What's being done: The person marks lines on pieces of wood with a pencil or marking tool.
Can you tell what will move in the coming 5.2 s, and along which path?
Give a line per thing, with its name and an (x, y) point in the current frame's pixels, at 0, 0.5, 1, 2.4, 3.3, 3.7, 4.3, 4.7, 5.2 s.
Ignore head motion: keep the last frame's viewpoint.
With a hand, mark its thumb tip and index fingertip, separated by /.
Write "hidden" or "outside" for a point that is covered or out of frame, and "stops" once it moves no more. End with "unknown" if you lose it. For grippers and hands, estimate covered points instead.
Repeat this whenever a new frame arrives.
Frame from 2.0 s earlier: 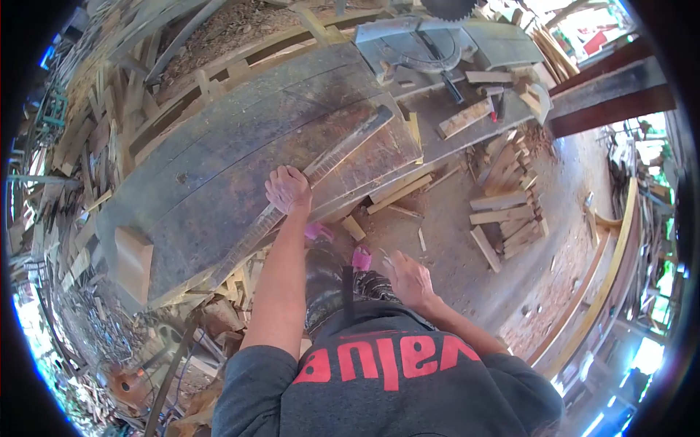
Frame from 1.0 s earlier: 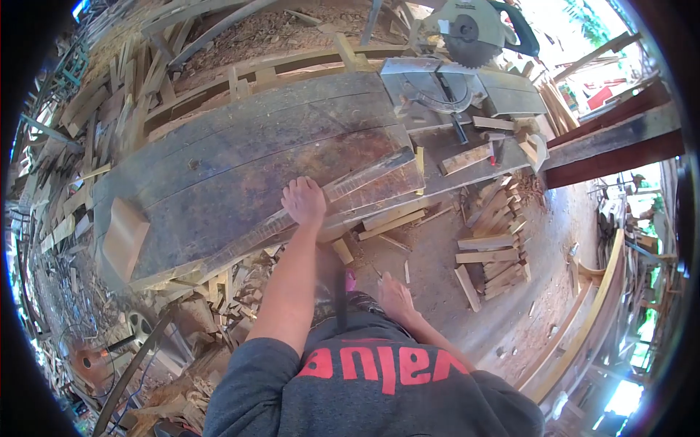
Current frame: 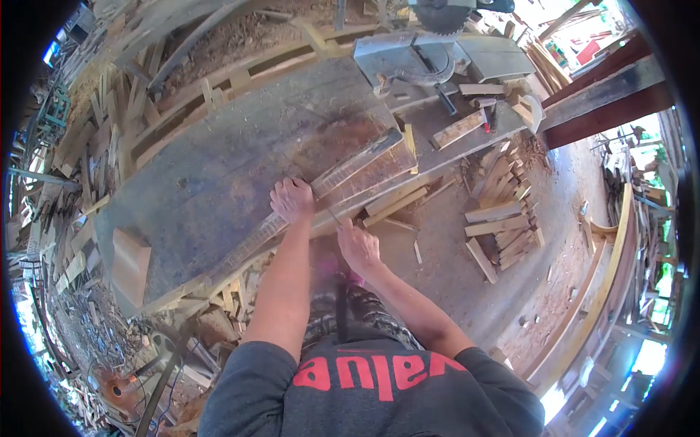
long curved wooden strip: (301, 199) (302, 196) (309, 195) (306, 195) (307, 199) (298, 203) (290, 185) (292, 187) (287, 191)
narrow-bladed hand saw: (327, 209) (326, 201) (334, 215) (322, 190) (321, 196) (321, 199) (308, 182) (306, 178) (308, 188)
left hand: (295, 181)/(292, 186) (297, 181)/(293, 185) (299, 180)/(294, 184) (296, 180)/(287, 181) (302, 186)/(294, 184) (304, 203)/(297, 190) (284, 169)/(283, 179) (286, 168)/(285, 179) (275, 163)/(276, 172)
right hand: (341, 233)/(348, 230) (337, 225)/(342, 221) (347, 230)/(350, 229) (331, 222)/(330, 216) (331, 219)/(336, 218) (329, 212)/(335, 210) (325, 209)/(332, 204) (323, 200)/(328, 198) (324, 209)/(332, 209)

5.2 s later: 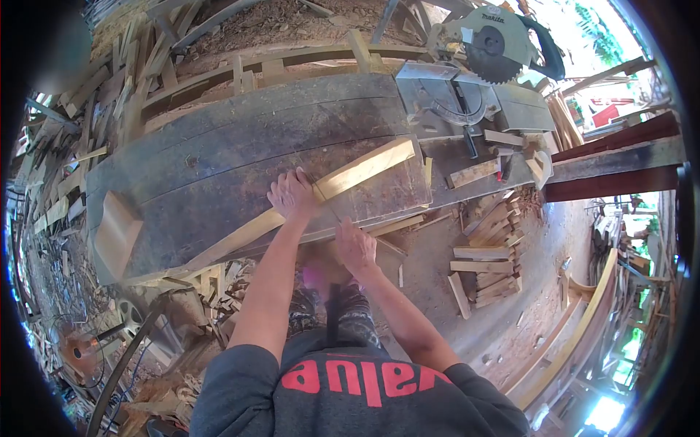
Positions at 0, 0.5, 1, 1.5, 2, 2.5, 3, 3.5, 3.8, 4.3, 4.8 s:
narrow-bladed hand saw: (327, 203) (332, 212) (332, 211) (321, 197) (321, 195) (330, 212) (329, 210) (321, 191) (330, 208) (320, 189) (321, 193)
right hand: (339, 229)/(347, 229) (345, 235)/(350, 234) (346, 236)/(349, 233) (339, 226)/(342, 224) (335, 220)/(339, 219) (342, 231)/(346, 229) (339, 232)/(343, 230) (336, 222)/(340, 219) (341, 232)/(344, 227) (335, 219)/(338, 215) (336, 220)/(339, 215)

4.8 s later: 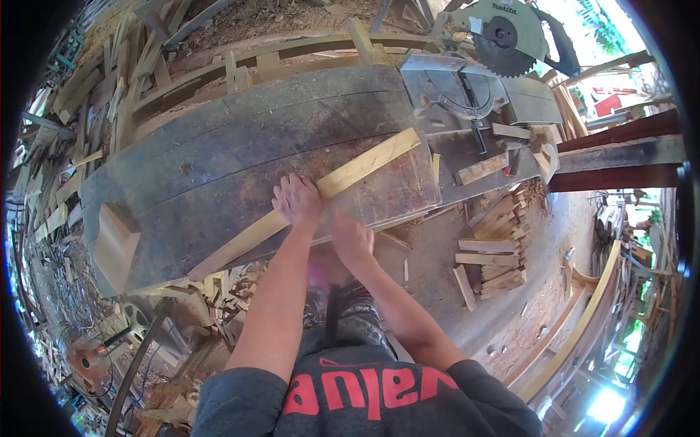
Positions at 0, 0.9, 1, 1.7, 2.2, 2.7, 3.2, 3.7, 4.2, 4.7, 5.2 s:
narrow-bladed hand saw: (325, 198) (321, 187) (321, 188) (336, 212) (322, 190) (318, 185) (334, 208) (322, 189) (318, 183) (330, 198) (329, 199)
right hand: (342, 227)/(345, 221) (335, 214)/(339, 211) (334, 214)/(338, 211) (351, 239)/(354, 237) (340, 222)/(343, 217) (336, 218)/(342, 213) (345, 232)/(351, 227) (342, 224)/(348, 219) (335, 214)/(342, 210) (345, 226)/(350, 222) (343, 224)/(350, 221)

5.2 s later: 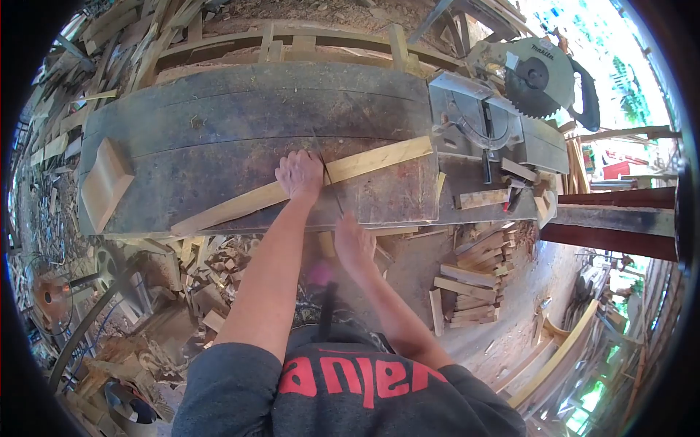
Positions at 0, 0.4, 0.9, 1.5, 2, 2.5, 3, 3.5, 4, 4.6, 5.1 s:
narrow-bladed hand saw: (332, 188) (334, 190) (325, 167) (338, 203) (336, 198) (326, 168) (331, 181) (339, 206) (333, 186) (333, 182) (337, 200)
right hand: (340, 216)/(347, 215) (342, 220)/(348, 220) (335, 206)/(343, 201) (343, 232)/(350, 228) (342, 224)/(349, 221) (336, 211)/(345, 205) (341, 217)/(347, 214) (345, 238)/(353, 235) (342, 221)/(349, 219) (340, 217)/(348, 216) (342, 228)/(349, 226)

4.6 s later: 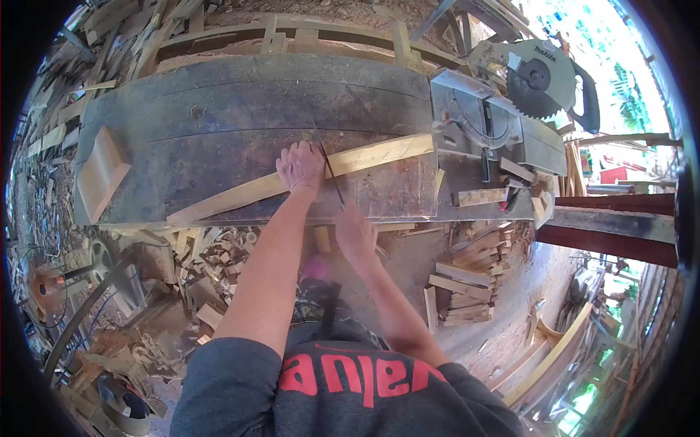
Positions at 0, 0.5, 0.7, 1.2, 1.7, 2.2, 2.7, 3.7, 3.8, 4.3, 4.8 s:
narrow-bladed hand saw: (332, 175) (336, 192) (327, 161) (332, 175) (338, 193) (330, 171) (325, 156) (338, 191) (327, 161) (328, 165) (338, 196)
right hand: (339, 210)/(347, 209) (340, 221)/(348, 220) (334, 197)/(342, 197) (338, 209)/(347, 208) (341, 223)/(349, 221) (337, 206)/(345, 205) (332, 193)/(340, 193) (341, 214)/(348, 215) (335, 199)/(343, 199) (333, 199)/(342, 198) (341, 219)/(349, 217)

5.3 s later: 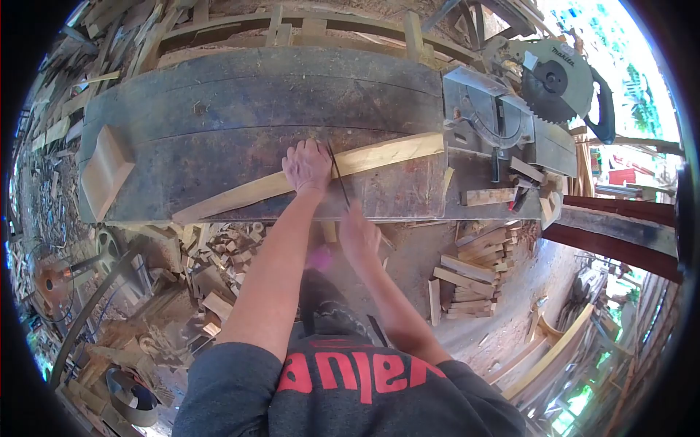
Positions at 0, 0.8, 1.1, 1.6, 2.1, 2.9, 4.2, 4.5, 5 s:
long curved wooden strip: (308, 173) (307, 174) (307, 174) (307, 172) (305, 171) (296, 175) (282, 175) stops
narrow-bladed hand saw: (340, 180) (336, 166) (344, 195) (336, 166) (369, 274) (382, 327) (353, 295) (385, 300) (333, 312)
left hand: (320, 144)/(315, 149) (318, 144)/(315, 151) (319, 145)/(315, 151) (318, 144)/(314, 150) (320, 143)/(315, 148) (286, 202)/(277, 178) (298, 353)/(299, 352) (319, 361)/(321, 359) (331, 373)/(330, 370)
right hand: (347, 213)/(353, 213) (343, 205)/(351, 201) (349, 224)/(355, 221) (342, 201)/(350, 199) (375, 305)/(382, 304) (378, 348)/(382, 349) (366, 311)/(374, 307) (394, 308)/(400, 300) (349, 319)/(357, 316)

